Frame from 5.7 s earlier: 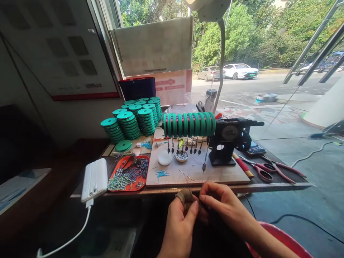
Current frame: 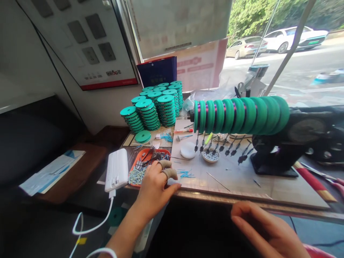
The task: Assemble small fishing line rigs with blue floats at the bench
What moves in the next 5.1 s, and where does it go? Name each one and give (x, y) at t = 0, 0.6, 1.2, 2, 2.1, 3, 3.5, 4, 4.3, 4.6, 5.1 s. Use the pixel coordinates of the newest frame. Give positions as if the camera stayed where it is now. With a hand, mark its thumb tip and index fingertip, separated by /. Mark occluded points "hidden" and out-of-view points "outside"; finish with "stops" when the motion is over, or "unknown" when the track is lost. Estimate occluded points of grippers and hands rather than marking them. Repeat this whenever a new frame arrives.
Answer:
small dark rig fitting: hidden (192, 211) (208, 235) (211, 238) (211, 238) (209, 237) (208, 237) stops
left hand: (178, 183)/(178, 180) (193, 196)/(191, 194) (211, 237)/(206, 234) (211, 237)/(209, 238) (210, 236)/(208, 236) (206, 234)/(207, 239) (204, 233)/(206, 238) stops

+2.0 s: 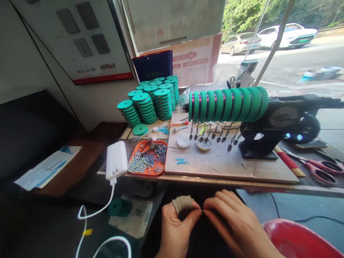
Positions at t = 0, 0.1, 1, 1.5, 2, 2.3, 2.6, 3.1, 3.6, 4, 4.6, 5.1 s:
left hand: (202, 209)/(200, 210) (202, 208)/(200, 208) (198, 208)/(199, 212) (196, 208)/(198, 211) (195, 208)/(198, 211) (194, 208)/(198, 213) (193, 208)/(198, 213) (194, 208)/(198, 212) (194, 208)/(198, 214) (193, 203)/(198, 207) (196, 195)/(198, 198) unknown
right hand: (211, 207)/(206, 213) (213, 207)/(206, 212) (209, 207)/(203, 216) (207, 205)/(202, 214) (206, 205)/(203, 217) (206, 205)/(202, 217) (205, 205)/(202, 218) (205, 204)/(202, 219) (205, 204)/(202, 217) (220, 183)/(216, 187) (220, 151)/(217, 156) (223, 184)/(215, 187)

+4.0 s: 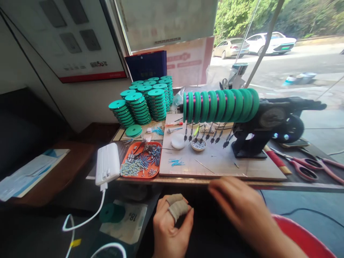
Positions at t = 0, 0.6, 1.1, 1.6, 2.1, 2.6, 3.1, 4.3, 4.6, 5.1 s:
small dark rig fitting: hidden hidden hidden (207, 196) (201, 202) stops
left hand: (189, 207)/(193, 211) (191, 198)/(194, 201) unknown
right hand: (215, 185)/(211, 189) (214, 152)/(211, 157) (218, 187)/(210, 189) (212, 197)/(208, 199) (205, 201)/(203, 206) stops

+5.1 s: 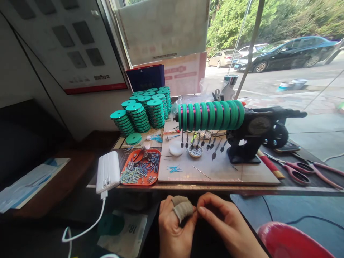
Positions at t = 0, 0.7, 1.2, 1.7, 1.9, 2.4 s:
small dark rig fitting: (196, 209) (197, 209) (198, 210) (200, 209) (197, 206) (202, 200)
left hand: (196, 208)/(197, 212) (196, 209)/(197, 210) (197, 209)/(197, 212) (196, 208)/(197, 211) (193, 205)/(194, 208) (197, 199)/(197, 199)
right hand: (199, 206)/(200, 214) (200, 206)/(200, 214) (201, 206)/(200, 214) (205, 202)/(204, 209) (215, 173)/(211, 176) (210, 196)/(205, 199)

